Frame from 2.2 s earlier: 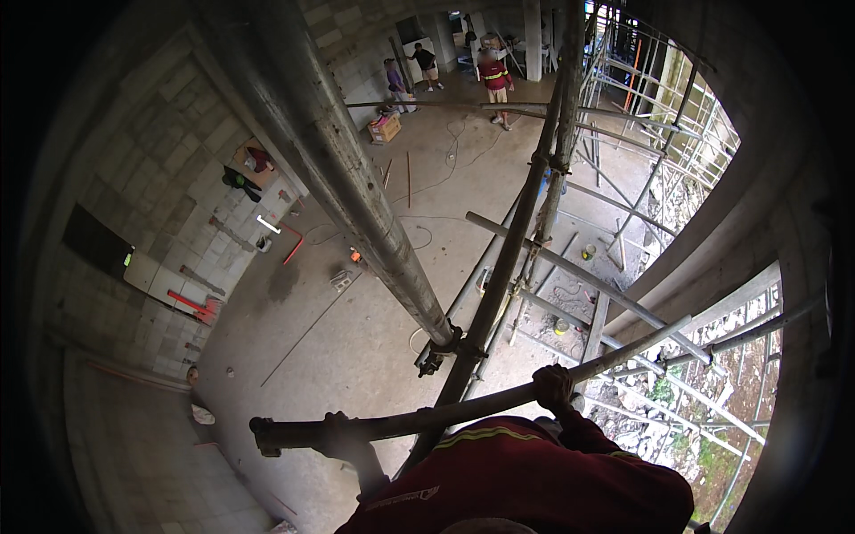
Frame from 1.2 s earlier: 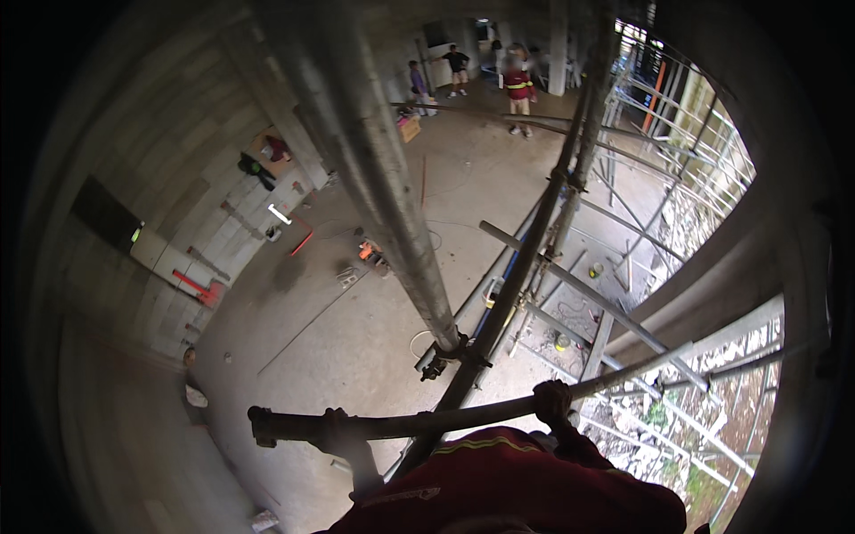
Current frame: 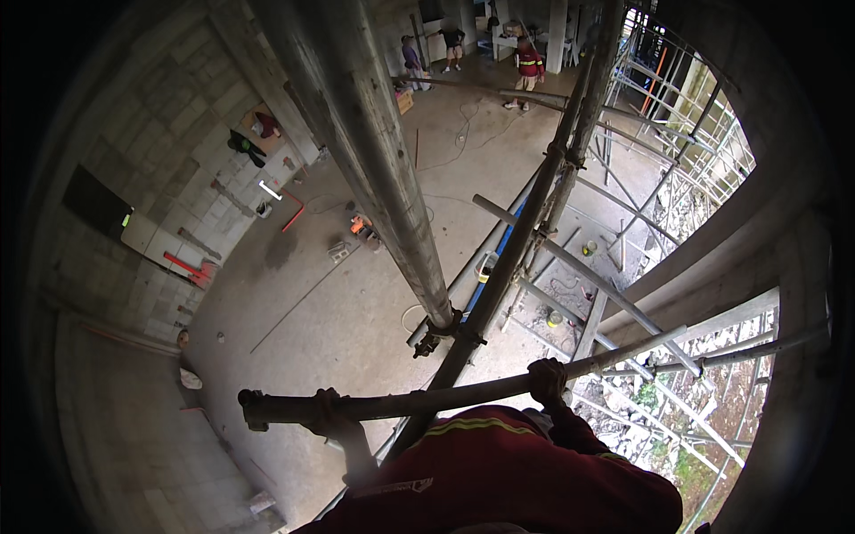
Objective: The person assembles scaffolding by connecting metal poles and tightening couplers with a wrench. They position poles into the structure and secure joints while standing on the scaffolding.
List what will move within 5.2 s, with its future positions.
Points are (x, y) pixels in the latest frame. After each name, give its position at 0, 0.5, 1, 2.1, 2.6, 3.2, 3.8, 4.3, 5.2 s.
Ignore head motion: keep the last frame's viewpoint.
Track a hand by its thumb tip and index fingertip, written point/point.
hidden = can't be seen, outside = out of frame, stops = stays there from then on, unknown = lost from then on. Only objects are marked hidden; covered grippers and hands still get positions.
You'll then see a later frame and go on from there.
steel scaffold pole: (468, 395) (469, 395) (459, 396) (472, 393) (471, 394) (470, 394) (411, 403) (395, 404) (372, 407)
left hand: (320, 392)/(306, 401) (322, 389)/(306, 400) (321, 390)/(303, 398) (320, 390)/(301, 399) (321, 389)/(301, 398) (320, 389)/(301, 398) (330, 395)/(309, 402) (330, 403)/(320, 397) (259, 405)/(257, 394)
right hand: (530, 375)/(533, 373) (521, 348)/(530, 339) (471, 122)/(489, 84) (499, 360)/(500, 354) (501, 360)/(501, 355) (502, 362)/(501, 357) (335, 405)/(323, 388) (342, 411)/(320, 392) (352, 403)/(333, 390)

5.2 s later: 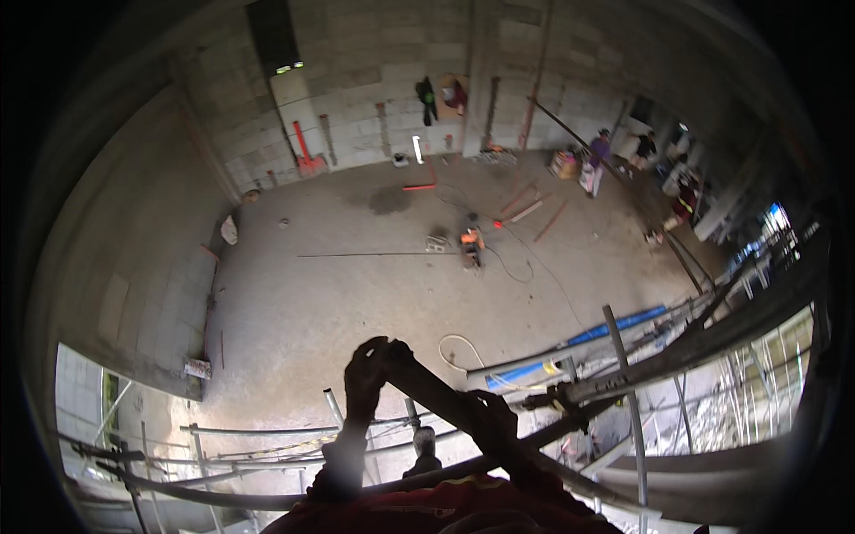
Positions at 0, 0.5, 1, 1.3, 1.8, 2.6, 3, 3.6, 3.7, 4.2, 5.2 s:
ratchet wrench with pointed handle: (436, 382) (434, 389) (457, 384) (443, 391) (454, 372) (435, 303) (461, 373) (454, 340) (435, 297) (436, 301) (468, 351)
left hand: (390, 361)/(383, 343) (395, 363)/(387, 344) (396, 355)/(393, 347) (400, 357)/(394, 348) (400, 357)/(396, 347) (393, 354)/(395, 344) (398, 354)/(397, 348) (400, 351)/(396, 342) (406, 355)/(400, 345) stops
right hand: (470, 417)/(466, 396) (469, 425)/(462, 400) (482, 382)/(474, 370) (447, 408)/(445, 390) (478, 387)/(465, 371) (454, 276)/(457, 272) (483, 377)/(483, 373) (480, 332)/(484, 331) (441, 272)/(441, 267) (456, 281)/(457, 278) (487, 355)/(480, 350)

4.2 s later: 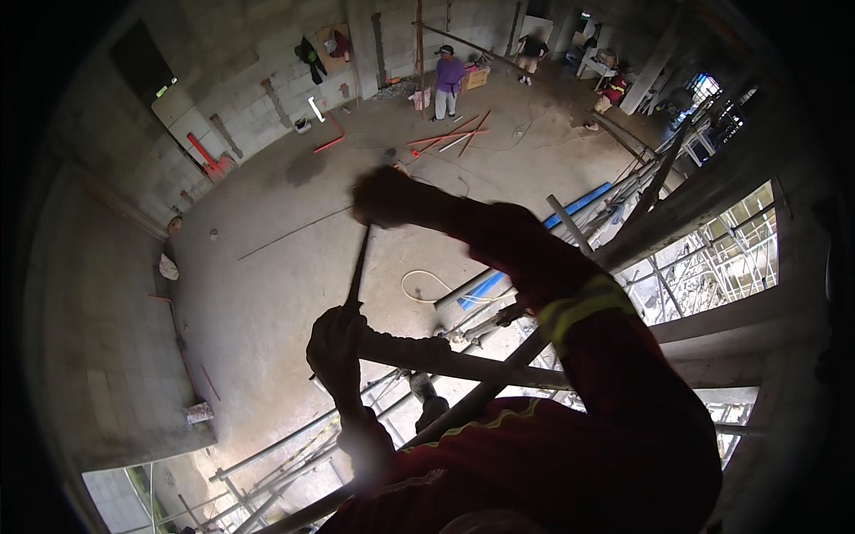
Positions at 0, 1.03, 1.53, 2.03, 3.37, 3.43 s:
steel scaffold pole: (474, 370) (479, 372) (482, 371) (484, 376) (487, 399) (484, 393)
metal scaffold coupler: (342, 339) (344, 343) (345, 345) (347, 348) (351, 373) (348, 368)
ratchet wrench with pointed handle: (363, 250) (414, 289) (423, 343) (423, 335) (384, 293) (365, 282)
left hand: (356, 323)/(345, 312) (351, 326)/(345, 316) (350, 330)/(346, 321) (351, 332)/(349, 325) (356, 354)/(350, 347) (355, 345)/(349, 338)
right hand: (376, 222)/(376, 218) (436, 286)/(426, 283) (464, 346)/(454, 343) (463, 324)/(447, 315) (406, 274)/(409, 276) (363, 242)/(371, 245)

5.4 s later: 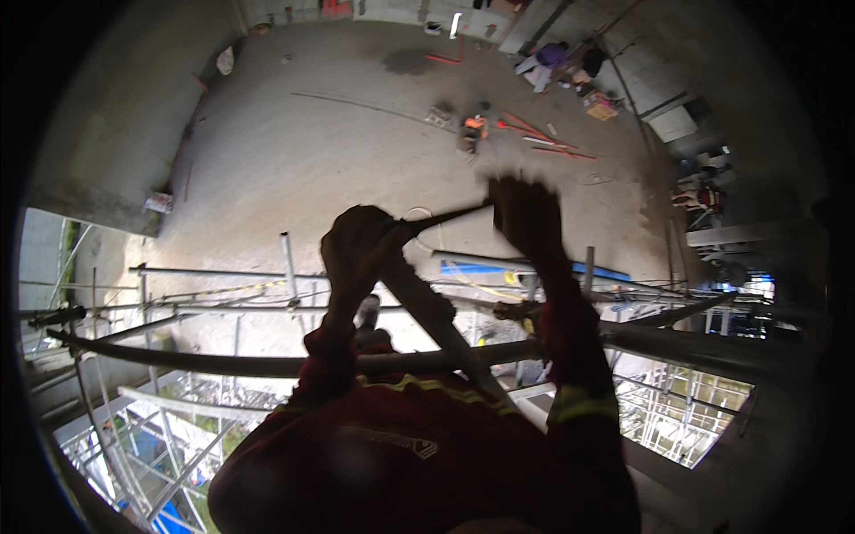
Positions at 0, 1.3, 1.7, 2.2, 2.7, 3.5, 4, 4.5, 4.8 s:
steel scaffold pole: (457, 350) (446, 323) (431, 307) (424, 305) (398, 296) (387, 288) (376, 281) (379, 280) (396, 291)
metal scaffold coupler: (371, 244) (360, 231) (355, 217) (353, 212) (352, 214) (345, 209) (335, 207) (344, 205) (359, 219)
ratchet wrench with pointed handle: (465, 211) (435, 286) (395, 139) (426, 170) (434, 184) (373, 144) (379, 149) (419, 166) (436, 190)
left hand: (398, 233)/(388, 219) (383, 231)/(375, 218) (376, 217)/(372, 206) (382, 211)/(375, 202) (384, 216)/(374, 209) (377, 215)/(364, 203) (362, 206)/(355, 200) (379, 204)/(363, 199) (391, 213)/(374, 209)
right hand: (493, 205)/(496, 201) (479, 254)/(481, 240) (419, 122)/(408, 112) (442, 151)/(438, 145) (447, 179)/(434, 171) (389, 117)/(366, 109) (400, 116)/(381, 112) (421, 162)/(414, 157) (448, 182)/(442, 173)

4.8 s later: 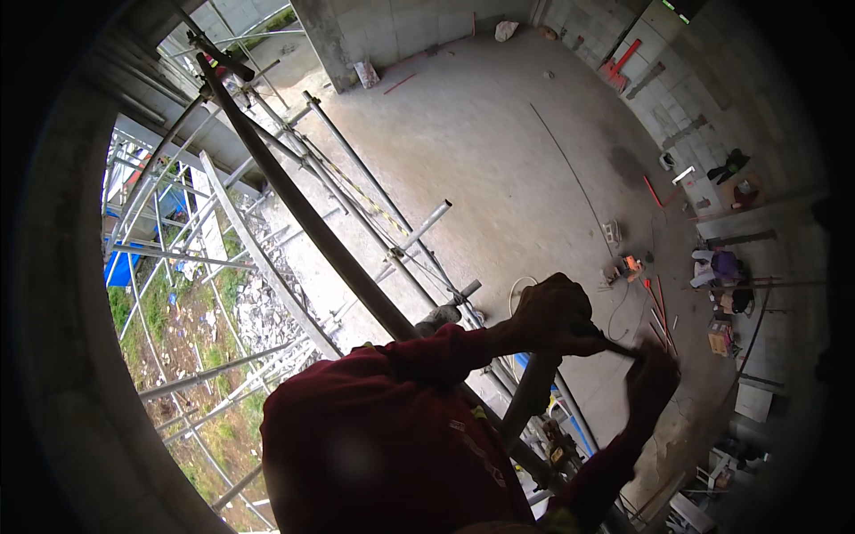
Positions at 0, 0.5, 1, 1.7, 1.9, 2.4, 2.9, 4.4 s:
steel scaffold pole: (521, 407) (520, 403) (520, 402) (517, 402) (517, 401) (516, 404) (514, 415) (494, 423)
metal scaffold coupler: (561, 315) (559, 311) (556, 314) (554, 314) (555, 315) (552, 315) (556, 312) (523, 314)
ratchet wrench with pointed handle: (624, 351) (635, 295) (599, 372) (575, 390) (633, 303) (615, 372) (615, 374) (581, 367)
left hand: (593, 346)/(579, 321) (592, 341)/(574, 318) (584, 346)/(571, 321) (577, 347)/(564, 323) (579, 346)/(565, 324) (579, 343)/(566, 324) (584, 343)/(568, 321) (532, 332)/(542, 321)
right hand: (638, 356)/(642, 345) (669, 278)/(667, 257) (609, 386)/(607, 379) (586, 415)/(588, 410) (660, 279)/(657, 270) (635, 386)/(633, 372) (632, 388)/(635, 384) (591, 373)/(595, 358)

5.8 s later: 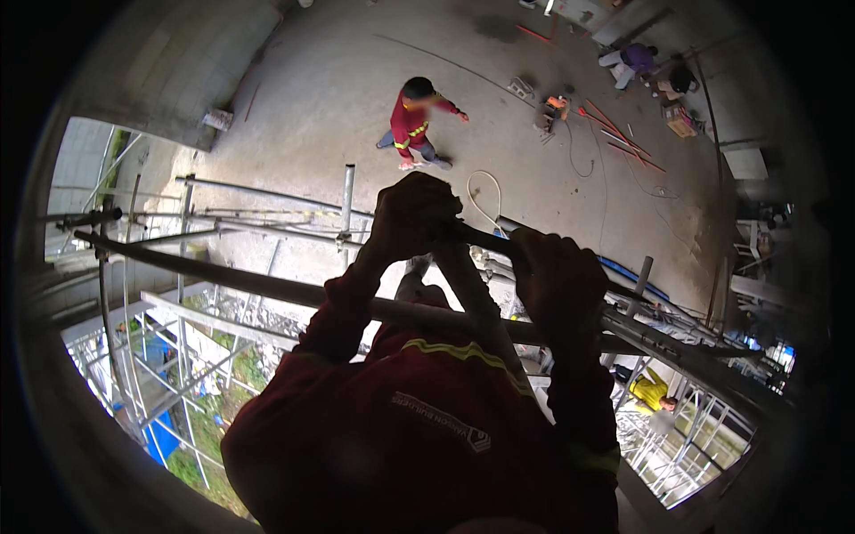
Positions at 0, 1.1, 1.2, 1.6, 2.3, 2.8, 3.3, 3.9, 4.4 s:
metal scaffold coupler: (427, 214) (410, 159) (413, 161) (432, 170) (490, 159) (518, 166) (501, 168) (560, 190) (522, 246)
ratchet wrench with pointed handle: (501, 246) (492, 201) (498, 198) (521, 200) (560, 213) (574, 236) (595, 254) (617, 283) (539, 325)
left hand: (453, 228)/(459, 206) (438, 161)/(440, 148) (440, 162)/(440, 146) (457, 157)/(464, 148) (460, 91)/(523, 123) (504, 130)/(542, 146) (526, 157)/(546, 165) (574, 177)/(594, 199) (528, 239)/(550, 253)
right hand: (520, 243)/(525, 234) (492, 220)/(493, 222) (499, 213)/(504, 214) (516, 224)/(514, 220) (561, 221)/(547, 244) (583, 247)/(563, 278) (600, 260)/(580, 287) (596, 314)/(582, 325) (534, 369)/(528, 375)

